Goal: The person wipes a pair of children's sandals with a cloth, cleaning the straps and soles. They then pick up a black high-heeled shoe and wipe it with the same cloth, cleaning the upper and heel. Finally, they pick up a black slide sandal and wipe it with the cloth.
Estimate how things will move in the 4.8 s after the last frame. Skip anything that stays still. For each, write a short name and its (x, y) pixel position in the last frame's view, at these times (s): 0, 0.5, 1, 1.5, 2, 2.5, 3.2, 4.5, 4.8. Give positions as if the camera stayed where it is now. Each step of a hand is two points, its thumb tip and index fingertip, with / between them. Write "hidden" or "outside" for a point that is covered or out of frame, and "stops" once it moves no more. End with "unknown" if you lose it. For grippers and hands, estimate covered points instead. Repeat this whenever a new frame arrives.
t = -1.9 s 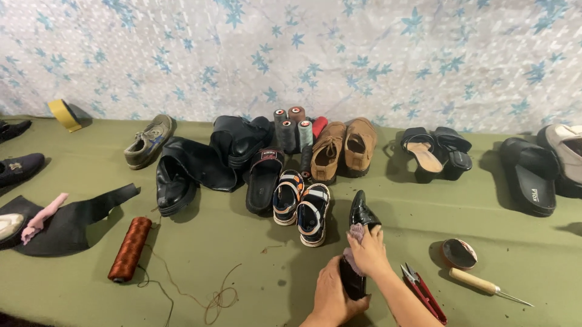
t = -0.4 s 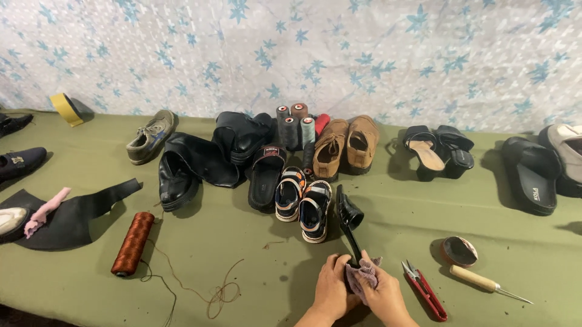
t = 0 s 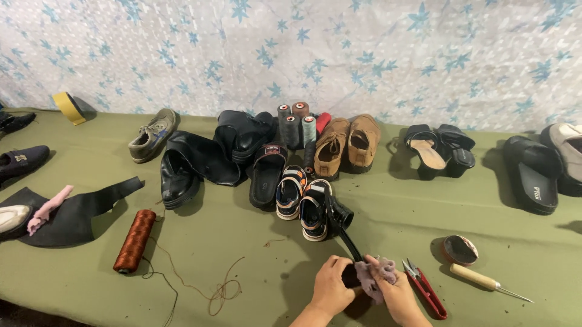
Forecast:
glossy black heeled mule: (347, 241) (342, 241) (340, 246) (358, 259) (354, 259) (349, 258) (345, 258) stops
mauve wiping cloth: (375, 276) (361, 270) (361, 282) (358, 301) (355, 303) (352, 276) (353, 258) (345, 273) (359, 261)
left hand: (351, 284)/(351, 265) (363, 287)/(352, 265) (357, 285)/(353, 275) (354, 301)/(354, 273) (335, 273)/(343, 274) (326, 267)/(342, 263) (326, 267)/(336, 264) (324, 270)/(334, 268) (327, 274)/(339, 267)
right hand: (373, 274)/(367, 260) (352, 270)/(361, 254) (355, 289)/(355, 260) (346, 305)/(345, 284) (346, 314)/(338, 298) (342, 280)/(343, 256) (344, 263)/(343, 254) (341, 273)/(338, 262) (351, 265)/(361, 255)

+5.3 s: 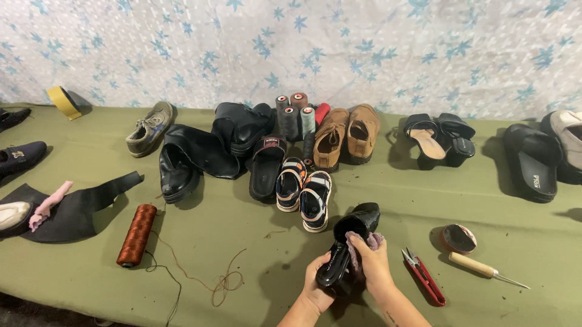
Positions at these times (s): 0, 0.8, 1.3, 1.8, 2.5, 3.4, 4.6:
mauve wiping cloth: (361, 249) (357, 261) (362, 262) (348, 284) (357, 271) (335, 247) (378, 298)
left hand: (329, 258)/(339, 252) (334, 262)/(341, 258) (344, 270)/(354, 269) (330, 262)/(343, 263) (339, 270)/(347, 269) (343, 270)/(350, 274) (337, 265)/(346, 266)
right hand: (355, 240)/(362, 234) (353, 246)/(346, 245) (358, 245)/(351, 251) (339, 289)/(335, 275) (354, 246)/(346, 254) (335, 254)/(336, 235) (388, 273)/(379, 279)

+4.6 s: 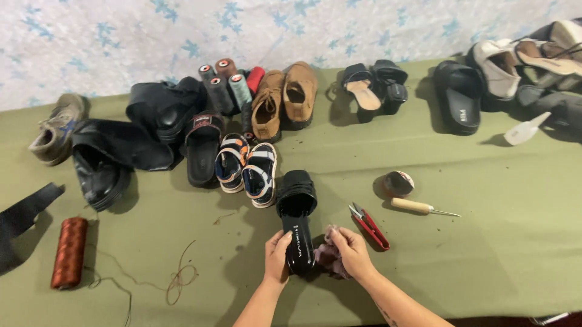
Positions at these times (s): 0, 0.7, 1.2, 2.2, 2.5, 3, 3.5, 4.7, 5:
glossy black heeled mule: (297, 221) (249, 199) (173, 208) (181, 211) (189, 232) (328, 202) (339, 133) (337, 112) (337, 112)
mauve wiping cloth: (330, 257) (325, 265) (329, 263) (324, 262) (322, 259) (341, 252) (359, 245) stops
black strappy heeled sandal with tan insole: (361, 91) (361, 91) (361, 91) (361, 91) (361, 91) (361, 91) (361, 91) (363, 88) (382, 86)
left hand: (287, 236)/(296, 235) (244, 226)/(252, 218) (168, 232)/(179, 227) (178, 232)/(184, 232) (192, 258)/(199, 250) (318, 231)/(318, 230) (317, 206)/(317, 204) stops
right hand: (334, 234)/(328, 240) (327, 246)/(327, 252) (328, 243)/(324, 248) (323, 244)/(321, 250) (320, 255)/(321, 235) (331, 239)/(328, 214) (338, 145)/(341, 140) (369, 109)/(377, 98) (390, 99)/(393, 93)

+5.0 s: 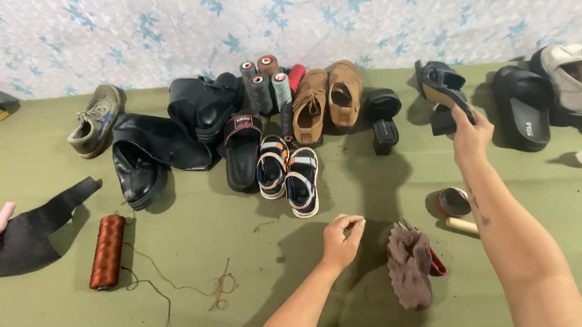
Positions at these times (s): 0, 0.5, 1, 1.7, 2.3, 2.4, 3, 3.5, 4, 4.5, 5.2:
mauve wiping cloth: (409, 265) (409, 265) (407, 264) (366, 214) (360, 212) (360, 226) (357, 218) (348, 230) (357, 255) (350, 219) (356, 212)
black strappy heeled sandal with tan insole: (446, 96) (373, 206) (356, 228) (368, 227) (374, 241) (372, 238) (371, 239) (372, 237) (372, 238) (371, 239) (379, 245)
left hand: (362, 224)/(363, 221) (382, 243)/(369, 222) (361, 234)/(366, 239) (345, 234)/(349, 248) (382, 290)/(369, 257) (382, 289)/(368, 253) (380, 287)/(368, 256) (378, 287)/(369, 261) (383, 285)/(369, 251) (377, 287)/(365, 248) (385, 297)/(372, 260)
right hand: (454, 111)/(457, 105) (388, 241)/(397, 214) (389, 272)/(403, 239) (379, 232)/(369, 214) (357, 231)/(353, 219) (359, 250)/(350, 234) (353, 238)/(346, 224) (354, 250)/(341, 234) (375, 282)/(352, 259) (357, 235)/(348, 221) (360, 232)/(358, 216)

